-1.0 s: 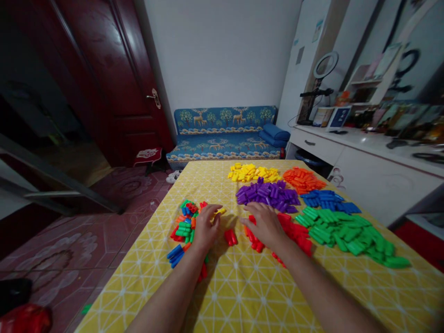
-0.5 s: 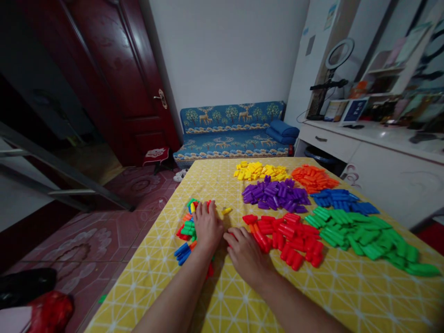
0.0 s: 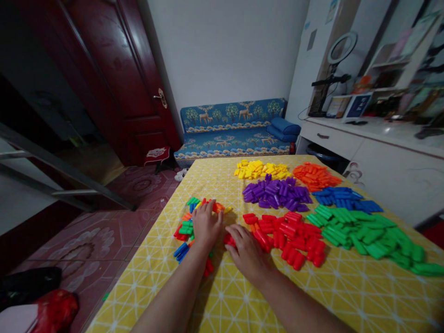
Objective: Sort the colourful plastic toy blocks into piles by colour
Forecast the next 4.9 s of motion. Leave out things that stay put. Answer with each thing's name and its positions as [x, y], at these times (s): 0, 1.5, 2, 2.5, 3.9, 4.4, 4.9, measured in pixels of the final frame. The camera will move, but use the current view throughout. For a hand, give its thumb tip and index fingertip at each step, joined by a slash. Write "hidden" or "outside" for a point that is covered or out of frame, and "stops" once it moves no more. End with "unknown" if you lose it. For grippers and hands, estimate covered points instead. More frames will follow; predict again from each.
orange plastic block: [218, 208] [347, 175] hidden hidden hidden hidden hidden
yellow plastic block: [228, 210] [228, 210] [228, 210] [228, 210] [238, 223] [251, 178] hidden
left hand: [219, 210]/[217, 204] [230, 217]/[231, 230] [230, 217]/[232, 230] [220, 209]/[226, 219] [232, 221]/[233, 222] [225, 214]/[230, 211] [219, 216]/[215, 201]
right hand: [231, 244]/[225, 229] [338, 172]/[340, 170] [325, 172]/[322, 169] [322, 165]/[321, 162] [240, 232]/[235, 218] [253, 181]/[250, 177] [232, 240]/[224, 231]

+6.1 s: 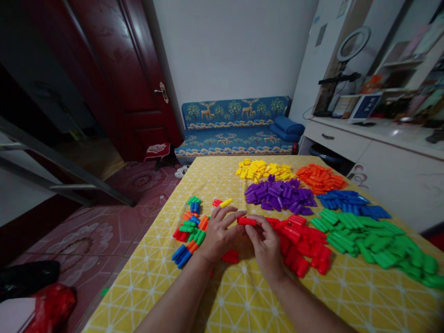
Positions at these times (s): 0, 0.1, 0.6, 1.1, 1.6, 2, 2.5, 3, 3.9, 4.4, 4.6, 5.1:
red plastic block: [247, 221] [251, 220] [287, 216] hidden hidden hidden hidden hidden hidden hidden hidden hidden
red plastic block: [231, 257] [231, 257] [231, 257] [231, 257] [231, 257] [231, 257] [225, 255] [225, 250] [230, 254] [229, 246] stops
blue plastic block: hidden hidden hidden hidden hidden hidden hidden hidden [213, 231] [217, 224] [218, 221] [233, 238]
orange plastic block: hidden hidden hidden hidden hidden hidden hidden hidden [218, 247] [214, 236] hidden hidden
left hand: [239, 227]/[246, 229] [235, 222]/[244, 223] [228, 215]/[233, 213] [224, 212]/[229, 210] [226, 215]/[231, 211] [225, 214]/[229, 210] [212, 206]/[217, 199] [216, 205]/[208, 190] [215, 209]/[217, 210] [215, 242]/[220, 223] [217, 227]/[223, 216] [230, 235]/[238, 227]
right hand: [250, 224]/[249, 220] [254, 222]/[253, 220] [288, 214]/[287, 211] [287, 222]/[283, 214] [252, 229]/[238, 224] [259, 227]/[256, 223] [224, 263]/[224, 268] [226, 257]/[226, 266] [232, 245]/[230, 254] [228, 254]/[224, 238] [231, 247]/[230, 226] [242, 239]/[235, 220]

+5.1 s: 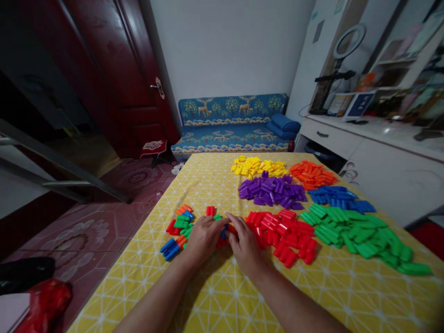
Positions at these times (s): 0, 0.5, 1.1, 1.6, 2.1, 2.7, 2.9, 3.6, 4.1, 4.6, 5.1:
blue plastic block: [225, 231] [226, 228] [260, 207] [337, 187] hidden hidden hidden hidden hidden hidden hidden
orange plastic block: hidden hidden [231, 235] [231, 235] [229, 236] [231, 228] [232, 227] [231, 227] [319, 167] hidden hidden
green plastic block: [218, 218] [218, 218] [218, 218] [218, 218] [218, 218] [218, 218] [218, 218] [217, 205] [218, 201] [220, 204] [225, 217]
left hand: [222, 228]/[229, 221] [221, 233]/[229, 223] [218, 229]/[225, 223] [216, 222]/[222, 220] [217, 224]/[219, 211] [219, 226]/[219, 214] [218, 225]/[218, 217] [219, 207]/[217, 205] [219, 207]/[218, 204] [222, 208]/[220, 206] [229, 213]/[226, 220]
right hand: [233, 232]/[226, 214] [225, 234]/[226, 225] [253, 214]/[256, 208] [325, 182]/[330, 180] [234, 241]/[225, 225] [233, 231]/[230, 227] [233, 229]/[232, 223] [236, 229]/[235, 222] [317, 159]/[316, 163] [306, 170]/[306, 168] [231, 232]/[227, 208]

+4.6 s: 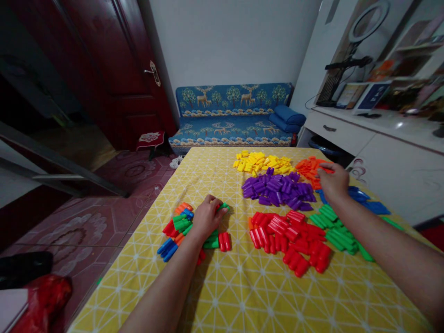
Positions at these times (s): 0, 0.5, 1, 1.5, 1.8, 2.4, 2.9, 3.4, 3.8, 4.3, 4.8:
green plastic block: [224, 207] [231, 220] [230, 229] [237, 226] [241, 224] [367, 225] hidden hidden hidden hidden hidden
green plastic block: [212, 241] [212, 241] [212, 241] [225, 219] [237, 223] [364, 222] hidden hidden hidden hidden hidden
green plastic block: hidden hidden hidden hidden hidden hidden hidden [188, 222] [224, 214] [232, 224] [287, 194]
left hand: [225, 208]/[223, 206] [233, 217]/[230, 223] [222, 229]/[220, 224] [226, 217]/[223, 226] [238, 223]/[235, 231] [236, 220]/[241, 223] [223, 213]/[225, 204] [188, 231]/[190, 211] [228, 220]/[230, 209] [238, 228]/[235, 229] [241, 195]/[241, 194]
right hand: [318, 169]/[317, 166] [236, 236]/[231, 211] [236, 235]/[227, 229] [242, 228]/[239, 218] [239, 229]/[240, 215] [356, 225]/[365, 217] [364, 232]/[362, 222] [356, 229]/[361, 219] [260, 242]/[253, 225] [243, 240]/[238, 221] [293, 197]/[295, 193]

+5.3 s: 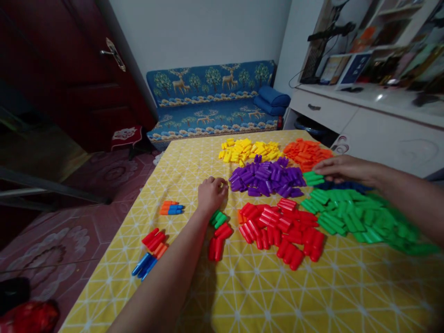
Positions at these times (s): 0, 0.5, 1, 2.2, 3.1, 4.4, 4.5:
red plastic block: [216, 250] [216, 250] [216, 250] [216, 250] [216, 250] [228, 243] [229, 238]
green plastic block: [314, 179] [320, 195] [320, 195] hidden hidden hidden hidden
green plastic block: [219, 219] [219, 219] [218, 218] [272, 205] hidden hidden hidden
orange plastic block: [167, 207] [167, 207] [167, 207] [167, 207] [167, 207] [197, 202] [205, 200]
blue plastic block: [176, 210] [176, 210] [176, 210] [176, 210] [176, 210] [207, 202] [215, 201]
long blue plastic block: [144, 266] [144, 266] [144, 266] [144, 266] [144, 266] [178, 249] [180, 245]
left hand: [226, 187]/[225, 184] [226, 186]/[225, 184] [226, 186]/[225, 184] [233, 205]/[234, 193] [233, 203]/[235, 197] [197, 207]/[202, 197] [205, 205]/[210, 196]
right hand: [317, 165]/[313, 172] [330, 198]/[332, 193] [227, 241]/[220, 221] [284, 209]/[282, 201] [237, 254]/[228, 242] [220, 237]/[216, 233] [222, 235]/[218, 223]

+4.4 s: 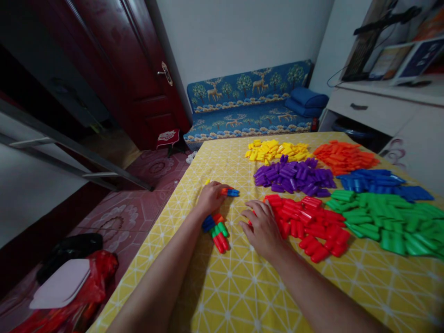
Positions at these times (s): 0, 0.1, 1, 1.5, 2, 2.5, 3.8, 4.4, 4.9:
red plastic block: [250, 225] [252, 220] [254, 215] stops
orange plastic block: [224, 191] [231, 190] [241, 197] [245, 207] [246, 205] [257, 200] hidden hidden hidden
blue plastic block: [233, 192] [240, 192] [254, 191] [254, 191] [254, 191] [254, 191] [254, 191] [258, 193] [262, 194]
long blue plastic block: [208, 224] [211, 221] [210, 220] [212, 222] [216, 209] [219, 198] stops
green plastic block: [219, 230] [219, 230] [219, 230] [218, 230] [239, 191] hidden hidden [248, 198] [248, 198]
red plastic block: [221, 243] [221, 243] [221, 243] [222, 243] [243, 198] hidden hidden [243, 208] [243, 208]
left hand: [225, 195]/[230, 187] [232, 193]/[236, 187] [242, 200]/[236, 205] [219, 249]/[225, 203] [232, 190]/[236, 189] [247, 186]/[245, 187] [248, 186]/[245, 187] [244, 187]/[248, 183] [244, 188]/[249, 186]
right hand: [243, 220]/[240, 216] [246, 217]/[242, 207] [248, 211]/[252, 190] [249, 211]/[248, 206] [252, 210]/[252, 205] [262, 203]/[262, 197] unknown

